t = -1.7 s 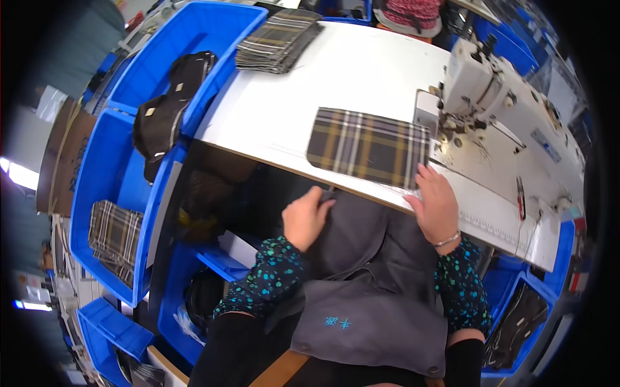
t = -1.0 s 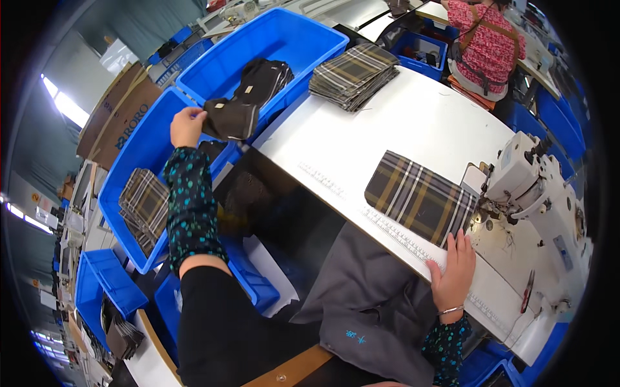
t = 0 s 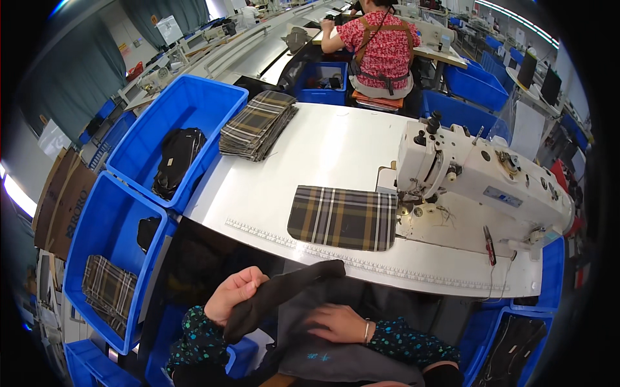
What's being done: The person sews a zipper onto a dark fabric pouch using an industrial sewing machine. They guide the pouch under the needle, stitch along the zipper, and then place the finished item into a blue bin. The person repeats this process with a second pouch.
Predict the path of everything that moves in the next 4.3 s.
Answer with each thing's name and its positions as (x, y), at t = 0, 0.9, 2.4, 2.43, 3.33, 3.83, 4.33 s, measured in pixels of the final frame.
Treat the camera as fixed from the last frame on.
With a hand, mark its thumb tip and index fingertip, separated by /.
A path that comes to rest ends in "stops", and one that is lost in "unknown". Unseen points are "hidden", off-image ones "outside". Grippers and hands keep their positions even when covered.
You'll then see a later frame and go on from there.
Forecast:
dark zippered pouch piece: (281, 290) (320, 300) (331, 215) (337, 215) (339, 224) stops
plaid fabric panel: (342, 218) (342, 218) (342, 218) (342, 218) (336, 258) (337, 268) (338, 268)
left hand: (252, 284)/(254, 287) (327, 335)/(322, 323) (262, 231)/(270, 218) (279, 225)/(285, 211) (376, 213)/(377, 201) (378, 217)/(375, 212) (379, 214)/(374, 209)
right hand: (313, 333)/(305, 318) (329, 315)/(327, 329) (389, 247)/(385, 237) (388, 245)/(383, 235) (380, 258)/(381, 249) (378, 267)/(377, 256) (384, 253)/(385, 240)

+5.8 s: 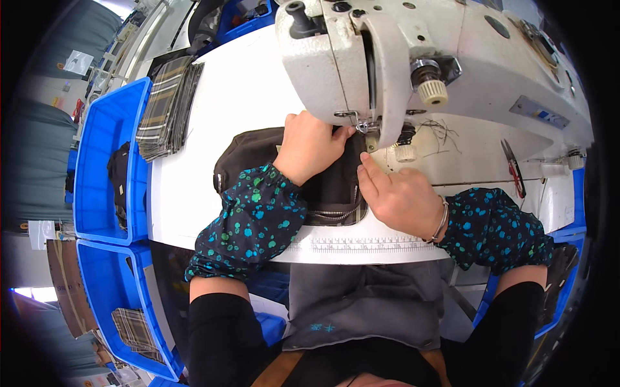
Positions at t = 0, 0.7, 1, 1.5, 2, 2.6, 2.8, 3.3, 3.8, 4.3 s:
dark zippered pouch piece: (289, 176) (290, 160) (290, 163) (282, 143) (280, 145) (284, 148) (284, 148) (279, 148) (280, 149) (299, 185)
plaid fabric panel: (325, 220) (259, 203) (259, 205) (262, 184) (255, 183) (255, 184) (256, 183) hidden hidden hidden
left hand: (348, 130)/(345, 119) (347, 198)/(360, 174) (354, 195)/(362, 177) (354, 165)/(359, 152) (339, 181)/(352, 159) (338, 179)/(357, 159) (336, 179)/(358, 159) (342, 160)/(355, 141) (344, 172)/(354, 150) (347, 159)/(354, 137)
right hand: (376, 186)/(371, 170) (375, 217)/(376, 207) (372, 226)/(368, 205) (374, 196)/(369, 178) (370, 199)/(364, 183) (370, 202)/(363, 185) (371, 202)/(364, 185) (372, 179)/(371, 173) (368, 181)/(363, 169) (373, 174)/(376, 172)

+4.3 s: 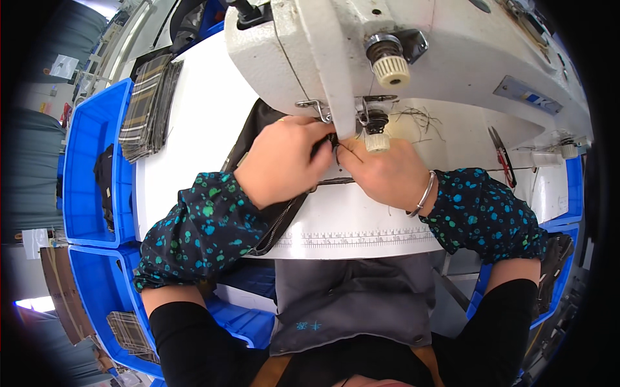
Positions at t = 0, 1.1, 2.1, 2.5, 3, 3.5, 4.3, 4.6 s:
dark zippered pouch piece: (276, 179) (291, 207) (289, 210) (291, 205) (291, 192) (294, 188) (261, 169) (261, 169)
plaid fabric panel: hidden hidden hidden (328, 251) (332, 223) (337, 212) (305, 160) (306, 161)
left hand: (325, 151)/(331, 128) (312, 154)/(329, 140) (316, 175)/(330, 161) (316, 191)/(336, 177) (318, 157)/(331, 144) (308, 159)/(311, 143) (301, 214)/(316, 186) (303, 208)/(316, 188)
right hand: (353, 166)/(356, 163) (348, 184)/(348, 172) (354, 232)/(347, 211) (352, 234)/(346, 215) (352, 202)/(349, 184) (347, 189)/(346, 179) (350, 212)/(354, 205) (351, 210)/(354, 203)

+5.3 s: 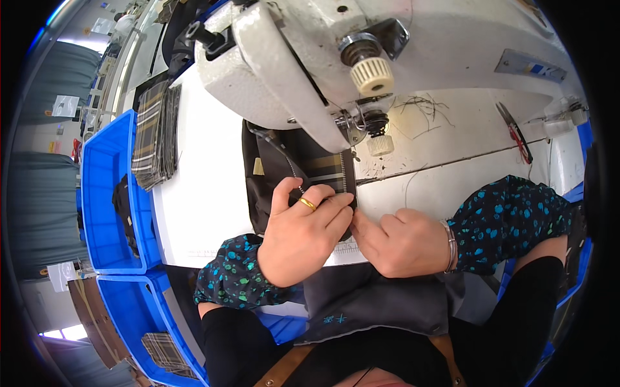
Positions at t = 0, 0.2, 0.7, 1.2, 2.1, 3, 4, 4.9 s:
dark zippered pouch piece: (281, 176) (282, 175) (286, 174) (276, 137) (269, 144) (283, 140) (271, 130) (265, 136)
plaid fabric panel: (324, 168) (324, 168) (329, 165) (328, 161) (326, 155) (325, 137) hidden hidden
left hand: (336, 224)/(344, 211) (335, 226)/(342, 211) (341, 220)/(353, 207) (340, 167)/(344, 155) (305, 189)/(313, 168) (333, 185)/(344, 164) (329, 156)/(338, 138) (322, 155)/(333, 134)
right hand: (375, 242)/(371, 223) (376, 242)/(368, 221) (379, 238)/(369, 214) (371, 196)/(361, 174) (371, 186)/(364, 174) (373, 191)/(357, 173) (367, 155)/(362, 150) (365, 167)/(348, 151)

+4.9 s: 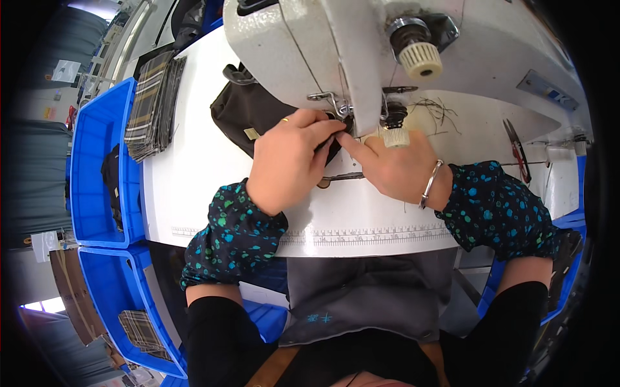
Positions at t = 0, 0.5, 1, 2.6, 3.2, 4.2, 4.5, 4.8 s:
dark zippered pouch piece: (269, 116) (268, 120) (270, 126) (277, 154) (275, 151) (273, 137) (277, 147) (275, 149)
left hand: (325, 143)/(340, 124) (331, 152)/(346, 129) (333, 150)/(347, 129) (326, 179)/(338, 164) (334, 168)/(345, 150) (331, 171)/(338, 151) (336, 173)/(343, 157) (340, 173)/(348, 156)
right hand: (366, 161)/(352, 142) (373, 165)/(349, 144) (367, 161)/(363, 157) (365, 176)/(366, 168) (365, 189)/(359, 169) (369, 188)/(361, 168) (366, 203)/(360, 181) (366, 204)/(360, 182)

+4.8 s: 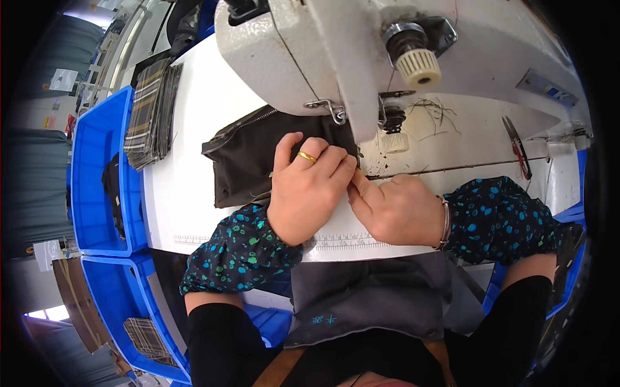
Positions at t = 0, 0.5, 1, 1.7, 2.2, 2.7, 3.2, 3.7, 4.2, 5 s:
dark zippered pouch piece: (274, 155) (264, 135) (264, 134) (261, 126) (282, 191) (282, 187) (297, 191) (299, 192) (299, 179) (297, 159)
plaid fabric panel: hidden hidden hidden hidden (301, 201) (326, 181) (334, 237) (339, 238) hidden hidden
left hand: (340, 178)/(348, 160) (334, 143)/(344, 128) (325, 142)/(342, 127) (323, 142)/(335, 124) (328, 153)/(328, 136) (306, 149)/(321, 128) (336, 169)/(345, 147) (347, 167)/(341, 162) (333, 196)/(346, 169) (351, 159)/(346, 143)
right hand: (367, 207)/(360, 186) (361, 172)/(352, 153) (361, 173)/(350, 153) (363, 172)/(350, 153) (354, 191)/(346, 174) (353, 216)/(349, 200) (361, 216)/(354, 200) (362, 214)/(361, 193) (366, 218)/(362, 197) (365, 193)/(363, 176)

